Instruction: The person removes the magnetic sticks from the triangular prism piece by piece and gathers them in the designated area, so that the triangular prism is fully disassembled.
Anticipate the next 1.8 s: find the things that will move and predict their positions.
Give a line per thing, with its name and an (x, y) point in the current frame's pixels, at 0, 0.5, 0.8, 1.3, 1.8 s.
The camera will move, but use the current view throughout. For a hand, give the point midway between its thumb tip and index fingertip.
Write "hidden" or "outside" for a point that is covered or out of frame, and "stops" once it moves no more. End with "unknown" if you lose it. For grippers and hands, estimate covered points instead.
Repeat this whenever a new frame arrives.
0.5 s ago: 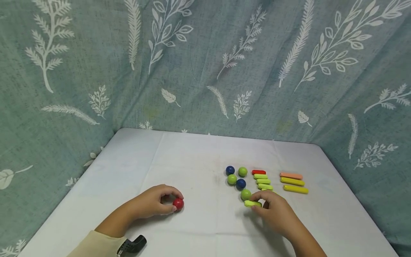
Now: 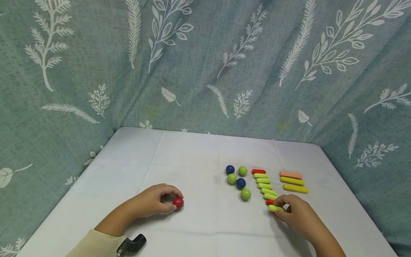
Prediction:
red magnetic ball: (179, 203) (178, 204) (182, 202) (202, 198) hidden
left hand: (172, 202) (172, 202) (175, 201) (196, 198) unknown

